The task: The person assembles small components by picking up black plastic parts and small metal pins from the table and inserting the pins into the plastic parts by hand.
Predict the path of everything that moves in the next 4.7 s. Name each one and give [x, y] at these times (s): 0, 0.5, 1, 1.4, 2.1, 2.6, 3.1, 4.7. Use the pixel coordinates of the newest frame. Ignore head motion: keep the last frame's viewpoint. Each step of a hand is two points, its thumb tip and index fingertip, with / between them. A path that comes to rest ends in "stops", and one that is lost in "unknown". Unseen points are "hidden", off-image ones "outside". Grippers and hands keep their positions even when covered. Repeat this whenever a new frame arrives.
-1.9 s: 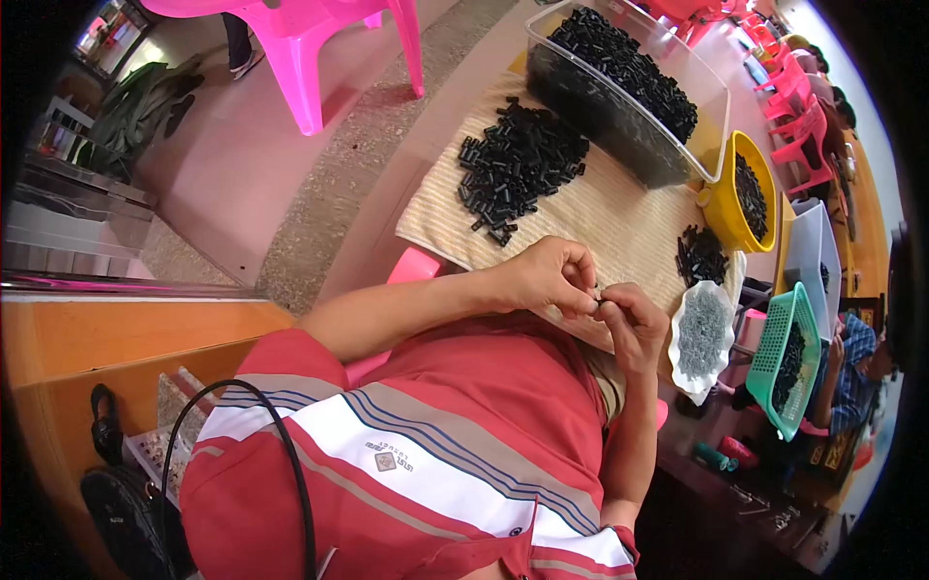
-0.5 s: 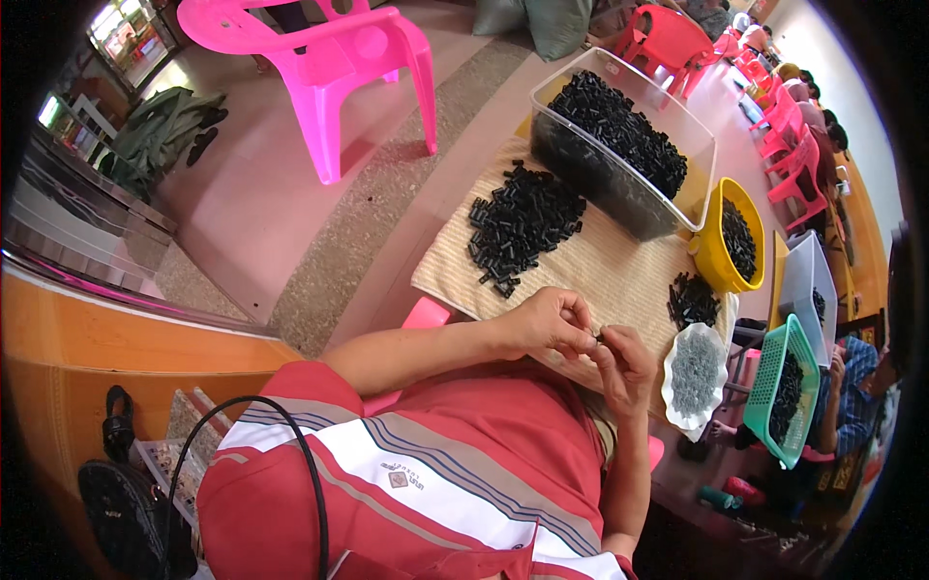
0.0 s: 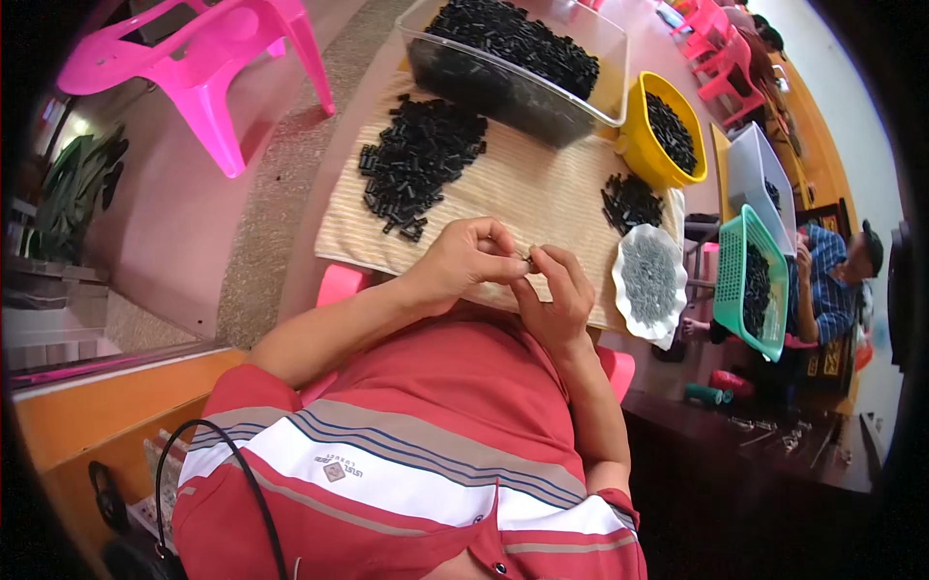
small black plastic clip assembly: [530, 262] [522, 263] [550, 264] [586, 257] [646, 230] hidden hidden hidden
left hand: [522, 266]/[512, 257] [521, 274]/[512, 261] [519, 265]/[510, 258] [564, 410]/[587, 372] [561, 415]/[557, 403] [475, 230]/[465, 219] [447, 207]/[443, 195] [487, 243]/[492, 227]
right hand: [518, 271]/[535, 249] [514, 278]/[528, 261] [537, 274]/[558, 251] [570, 266]/[591, 244] [627, 234]/[653, 218] [658, 174]/[670, 162] [543, 260]/[547, 243] [637, 298]/[645, 284]

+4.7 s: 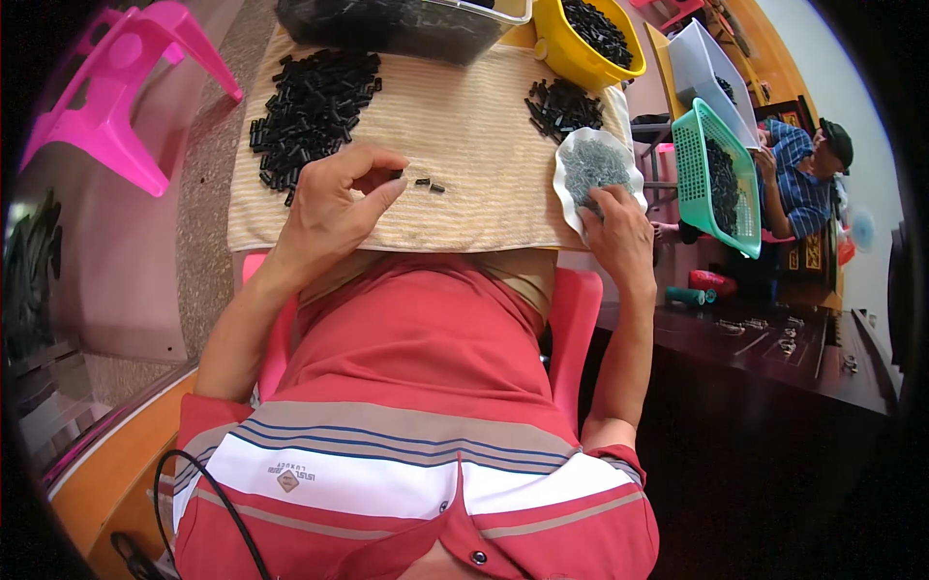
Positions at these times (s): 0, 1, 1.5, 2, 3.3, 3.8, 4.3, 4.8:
tiny metal spring pin: hidden hidden [608, 215] [616, 215] [608, 194] stops
left hand: [396, 184]/[397, 165] [413, 197]/[414, 177] [415, 199]/[414, 181] [411, 197]/[413, 179] [598, 198]/[595, 194] [613, 195]/[609, 191] [609, 193]/[603, 189] [607, 192]/[600, 186]
right hand: [590, 209]/[596, 193] [587, 200]/[592, 200] [588, 198]/[595, 201] [602, 193]/[606, 186] [607, 198]/[608, 193] [615, 202]/[610, 194] [609, 198]/[602, 189] [609, 195]/[599, 190]

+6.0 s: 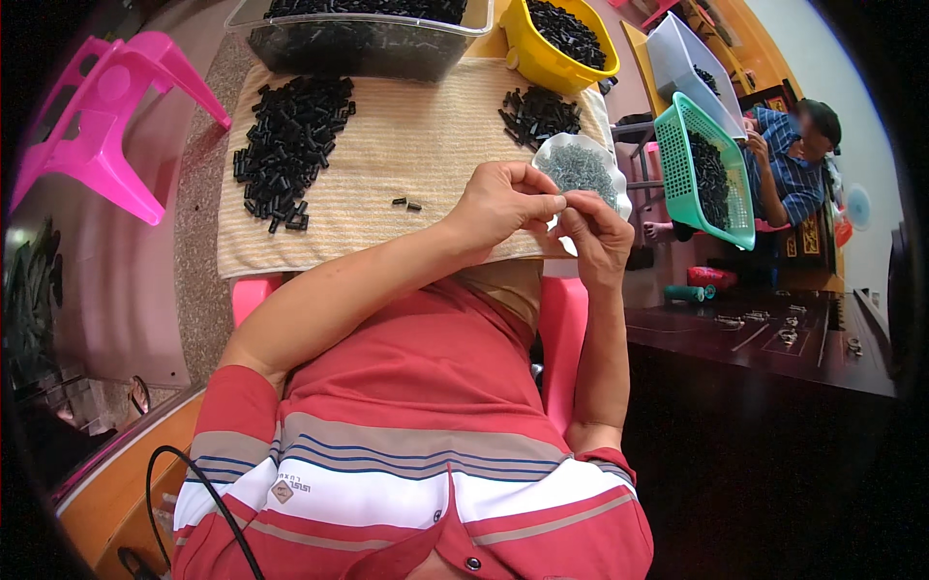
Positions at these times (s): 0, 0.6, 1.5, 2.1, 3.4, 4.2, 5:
small black plastic part: hidden hidden [456, 179] [440, 184] [440, 188] [447, 191] [452, 201]
tiny metal spring pin: [565, 199] hidden hidden [574, 229] [498, 205] [490, 201] [478, 205]
left hand: [562, 201]/[558, 195] [482, 178]/[488, 169] [448, 187]/[456, 172] [439, 196]/[440, 182] [437, 198]/[438, 184] [439, 199]/[442, 185] [443, 208]/[446, 197]
right hand: [565, 209]/[561, 197] [539, 454]/[558, 422] [634, 443]/[638, 409] [572, 233]/[577, 214] [500, 213]/[495, 199] [493, 211]/[485, 197] [482, 209]/[477, 197]

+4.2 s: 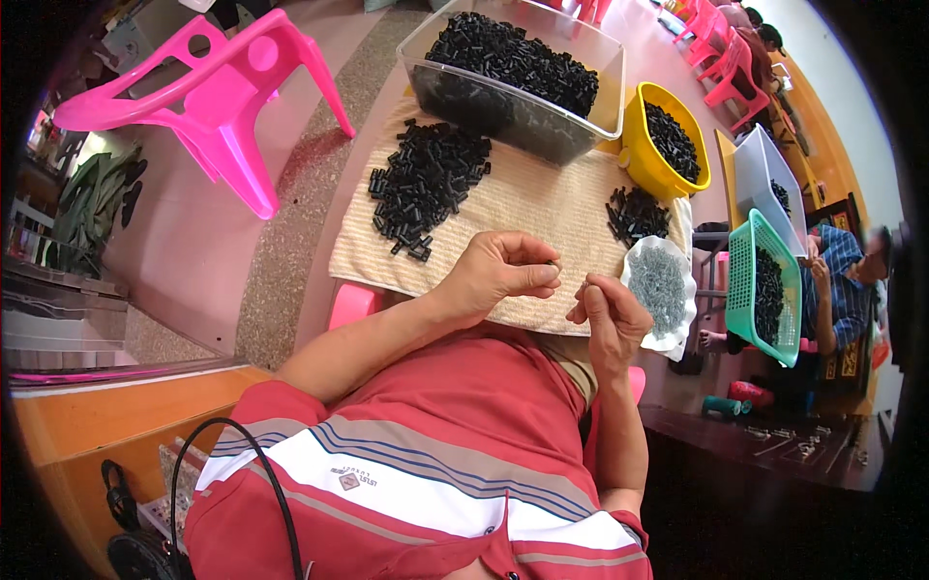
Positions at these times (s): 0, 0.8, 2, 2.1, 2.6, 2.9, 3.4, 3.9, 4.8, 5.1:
small black plastic part: [557, 265] [560, 275] [558, 278] [558, 279] [555, 285] [534, 235] [528, 229] [536, 251] [547, 274] [546, 275]
small black plastic part: hidden hidden hidden hidden hidden hidden [527, 269] [561, 260] [558, 274] [559, 276]
tiny metal spring pin: [588, 283] [577, 284] [562, 279] [562, 279] [557, 284] hidden hidden hidden hidden hidden
left hand: [550, 271]/[554, 259] [552, 279]/[555, 271] [551, 282]/[552, 276] [552, 283]/[552, 277] [550, 288]/[550, 282] [523, 240]/[528, 229] [520, 234]/[527, 218] [532, 255]/[534, 241] [541, 280]/[543, 261] [543, 281]/[543, 263]
right hand: [589, 292]/[585, 279] [580, 288]/[578, 276] [560, 294]/[564, 280] [558, 295]/[564, 281] [559, 299]/[560, 282] [566, 274]/[569, 256] [529, 277]/[529, 264] [558, 268]/[558, 255] [549, 287]/[557, 270] [550, 288]/[558, 272]

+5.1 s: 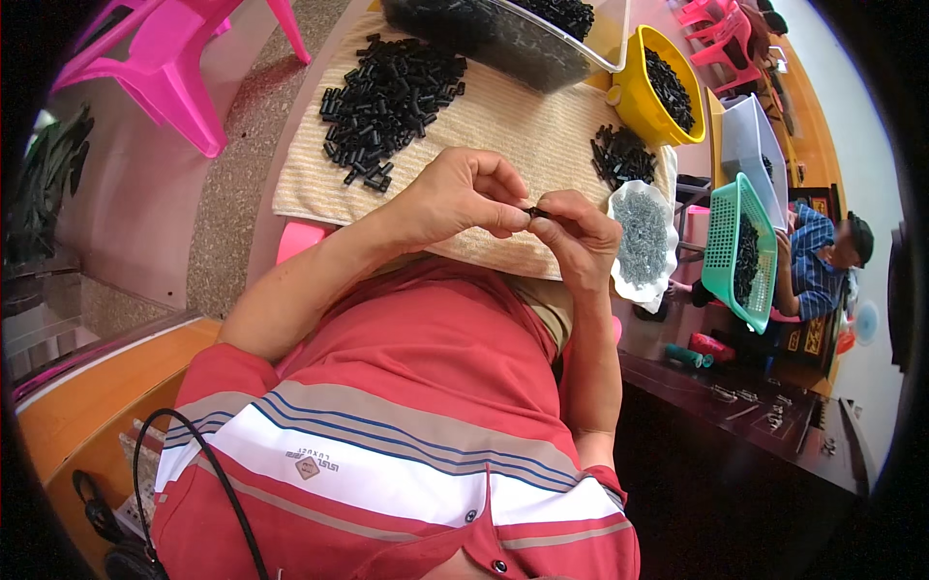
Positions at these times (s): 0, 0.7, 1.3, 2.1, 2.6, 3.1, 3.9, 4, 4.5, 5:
left hand: [523, 218]/[522, 198] [523, 217]/[521, 200] [523, 219]/[520, 203] [519, 213]/[517, 199] [521, 213]/[518, 201] [517, 209]/[510, 199] [520, 216]/[507, 202] stops
right hand: [529, 226]/[539, 209] [528, 226]/[534, 212] [534, 213]/[536, 207] [537, 208]/[537, 193] [535, 215]/[535, 204] [534, 208]/[530, 203] [532, 220]/[536, 205] stops

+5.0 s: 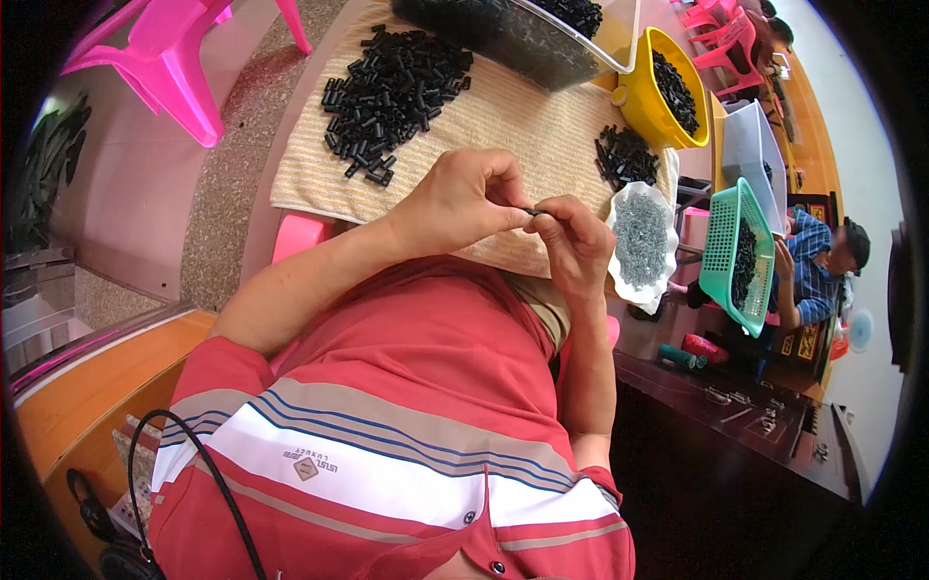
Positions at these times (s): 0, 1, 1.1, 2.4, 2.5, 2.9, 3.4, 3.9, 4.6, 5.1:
small black plastic part: [530, 212] [535, 204] [534, 204] [751, 141] [760, 139] hidden hidden hidden hidden hidden
small black plastic part: [537, 213] [538, 206] [537, 206] [754, 142] [762, 140] hidden hidden hidden hidden hidden
left hand: [520, 215]/[509, 203] [530, 209]/[514, 195] [529, 209]/[513, 195] [523, 190]/[508, 188] [521, 188]/[506, 187] [490, 133]/[481, 131] [464, 119]/[457, 111] [429, 123]/[425, 118] [422, 126]/[422, 127] [430, 134]/[435, 133]
right hand: [533, 216]/[538, 213] [519, 209]/[545, 188] [519, 210]/[544, 189] [730, 129]/[755, 130] [736, 121]/[760, 124] [667, 119]/[676, 114] [504, 203]/[501, 182] [506, 208]/[509, 190] [520, 235]/[524, 220] [525, 238]/[528, 223]

